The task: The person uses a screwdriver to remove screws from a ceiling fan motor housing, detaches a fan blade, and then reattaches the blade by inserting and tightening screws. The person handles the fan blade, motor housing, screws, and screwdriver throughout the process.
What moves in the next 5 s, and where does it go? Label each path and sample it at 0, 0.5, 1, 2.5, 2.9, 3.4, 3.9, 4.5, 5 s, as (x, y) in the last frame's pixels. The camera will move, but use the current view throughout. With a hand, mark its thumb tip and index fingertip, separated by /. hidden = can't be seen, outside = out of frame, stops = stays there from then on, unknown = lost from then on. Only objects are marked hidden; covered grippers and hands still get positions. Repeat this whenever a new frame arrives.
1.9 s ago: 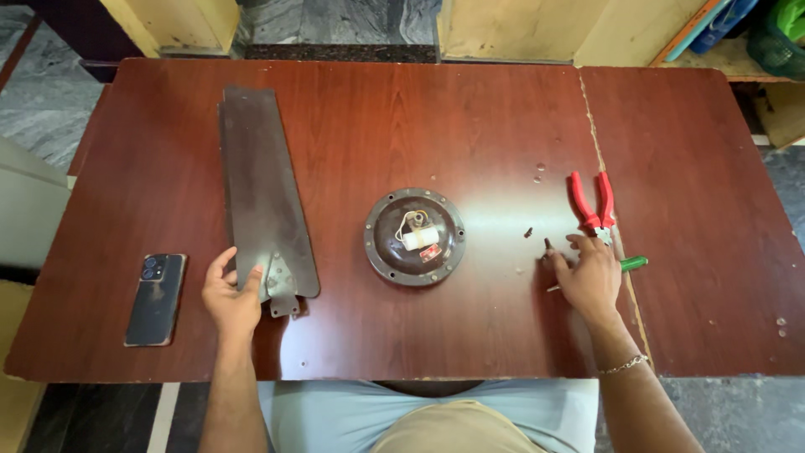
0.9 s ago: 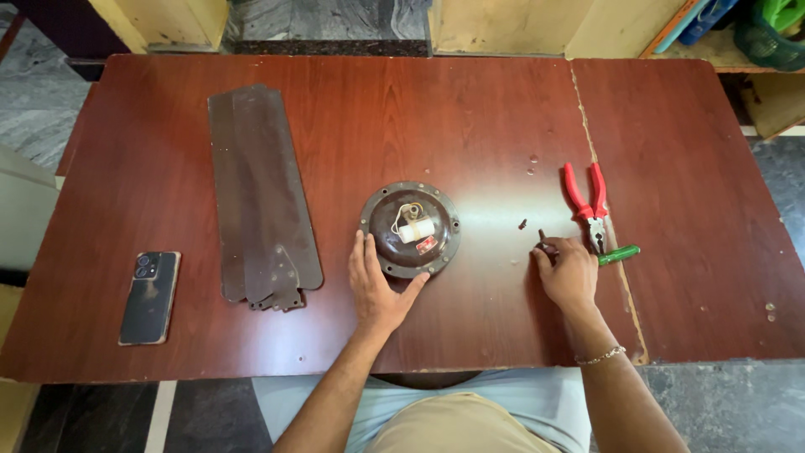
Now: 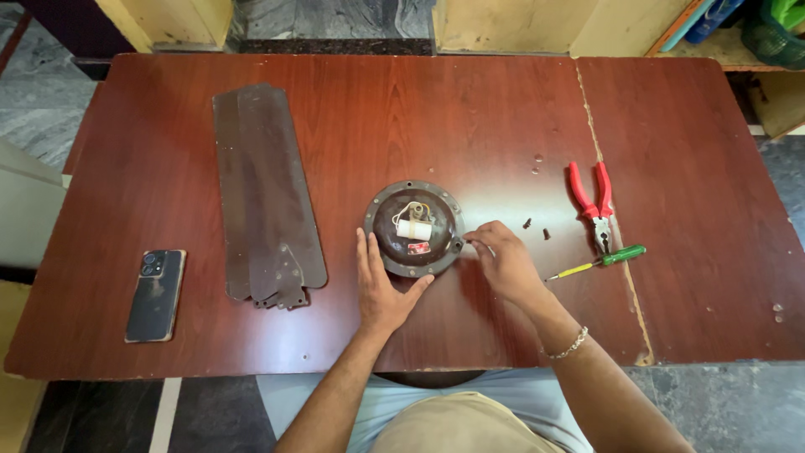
small dark screw: (462, 240) (446, 237) (440, 237) (437, 240) stops
right hand: (478, 244)/(469, 237) (462, 245)/(456, 236) (460, 247)/(460, 241) (457, 249)/(458, 241) stops

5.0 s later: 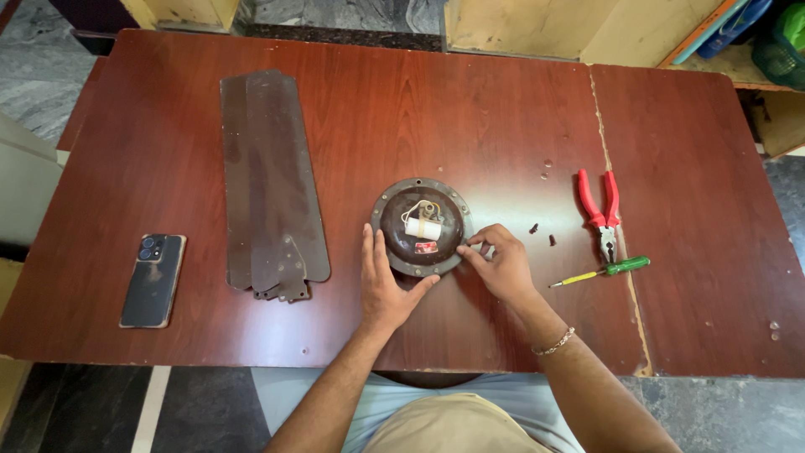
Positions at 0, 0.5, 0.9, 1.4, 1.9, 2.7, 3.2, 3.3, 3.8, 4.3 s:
green-handled screwdriver: (604, 271) (604, 271) (604, 271) (604, 271) (567, 283) (578, 256) (492, 222) (492, 228) (485, 234) (488, 240)
small dark screw: (463, 244) (462, 243) (465, 243) (458, 264) stops
right hand: (463, 250)/(469, 242) (463, 248)/(466, 242) (464, 244)/(471, 241) (490, 242)/(499, 234) (528, 286)/(538, 287) (581, 258)/(589, 243) (514, 216)/(509, 193) (515, 217)/(502, 191) (535, 214)/(494, 216) (533, 217)/(491, 238)

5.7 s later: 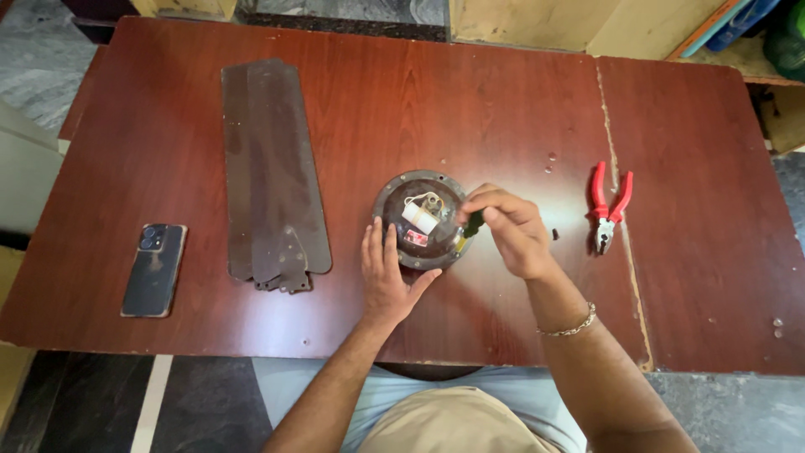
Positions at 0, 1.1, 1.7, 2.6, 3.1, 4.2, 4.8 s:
green-handled screwdriver: (470, 229) (477, 228) (476, 225) (485, 225) (478, 221) (493, 222) (481, 206)
left hand: (438, 271)/(390, 226) (440, 273)/(392, 227) (440, 271)/(392, 225) (440, 271)/(391, 225) (441, 271)/(392, 225) (446, 273)/(387, 205) (447, 267)/(387, 203)
right hand: (491, 213)/(469, 211) (468, 217)/(481, 209) (476, 222)/(484, 209) (477, 232)/(485, 211) (465, 230)/(467, 210) (479, 225)/(485, 204) (471, 233)/(478, 210)

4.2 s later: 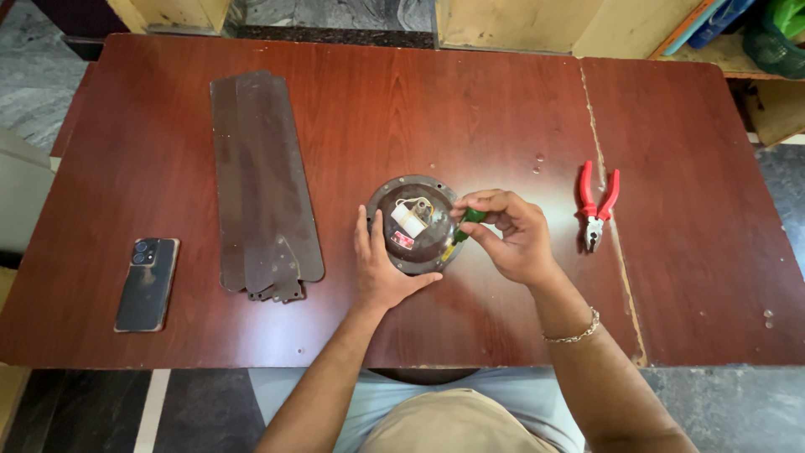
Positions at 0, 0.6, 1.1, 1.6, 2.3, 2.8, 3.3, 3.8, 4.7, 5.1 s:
green-handled screwdriver: (462, 232) (449, 206) (492, 227) (523, 260) (489, 284) stops
small dark screw: (547, 230) (547, 230) (547, 230) (545, 230) (544, 229) (468, 229) (457, 235) stops
left hand: (437, 277)/(376, 210) (438, 271)/(376, 209) (436, 272)/(377, 211) (423, 267)/(376, 209) (438, 274)/(379, 208) stops
right hand: (467, 229)/(471, 208) (459, 237)/(465, 214) (462, 240)/(476, 223) (503, 226)/(520, 210) (540, 227)/(543, 225) (475, 236)/(465, 230) (472, 242)/(460, 235) (472, 243)/(460, 237) (475, 254)/(463, 237) (473, 253)/(463, 239)

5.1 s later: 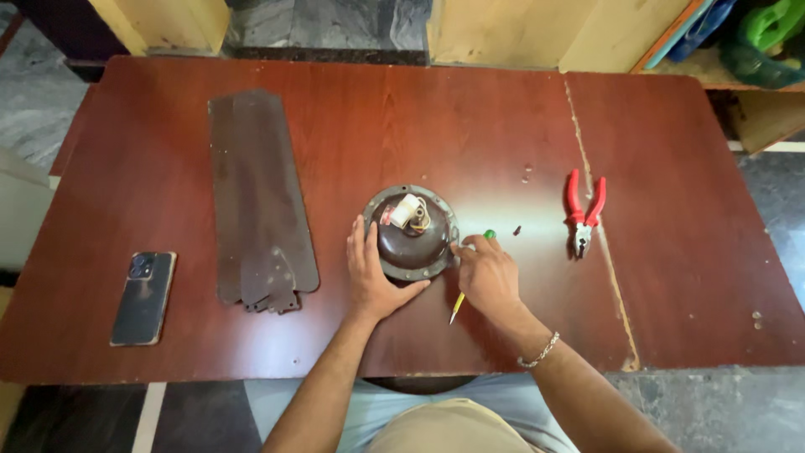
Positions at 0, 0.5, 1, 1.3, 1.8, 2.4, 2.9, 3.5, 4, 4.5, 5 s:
green-handled screwdriver: (460, 298) (474, 266) (512, 212) (503, 207) (478, 217) (467, 215) (454, 212) stops
left hand: (426, 280)/(372, 220) (426, 277)/(368, 218) (461, 275)/(445, 245) (452, 265)/(450, 242) (451, 267)/(450, 244) stops
right hand: (464, 261)/(454, 247) (476, 252)/(503, 236) (526, 204)/(536, 175) (508, 202)/(525, 172) (485, 219)/(499, 185) (477, 216)/(490, 189) (481, 218)/(489, 189) (474, 215)/(483, 185) (479, 209)/(490, 180) (489, 215)/(510, 192) (483, 215)/(501, 194)

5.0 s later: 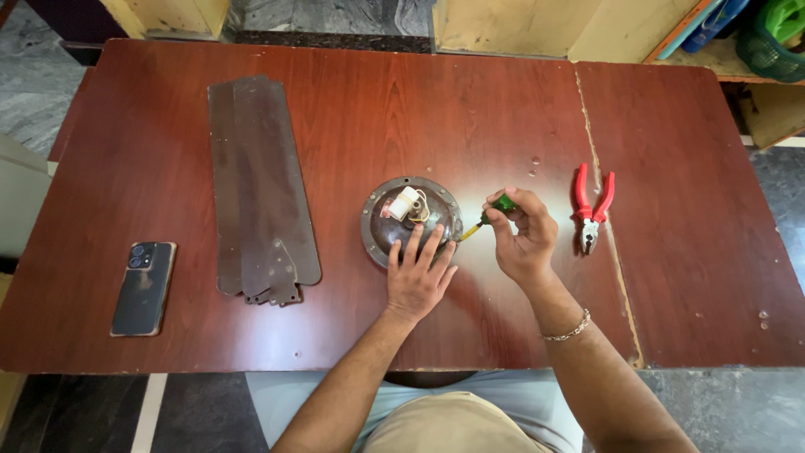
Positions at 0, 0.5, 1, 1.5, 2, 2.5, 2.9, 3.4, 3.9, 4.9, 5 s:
green-handled screwdriver: (485, 218) (480, 216) (475, 221) (479, 219) (470, 215) (477, 211) (472, 219) (470, 216) (472, 214) (470, 215) (465, 214)
left hand: (454, 268)/(452, 243) (454, 268)/(450, 243) (449, 265)/(450, 243) (449, 263)/(449, 244) (448, 264)/(450, 243) (450, 264)/(450, 243) (448, 265)/(450, 243) (448, 263)/(450, 243) (449, 264)/(450, 242) (434, 258)/(440, 233) (434, 258)/(440, 233)
right hand: (490, 211)/(509, 191) (483, 211)/(495, 188) (482, 219)/(489, 196) (479, 217)/(495, 197) (476, 210)/(484, 190) (476, 212)/(495, 187) (473, 208)/(485, 193) (475, 213)/(483, 193) (467, 210)/(483, 188) (467, 216)/(477, 191) (467, 219)/(469, 191)

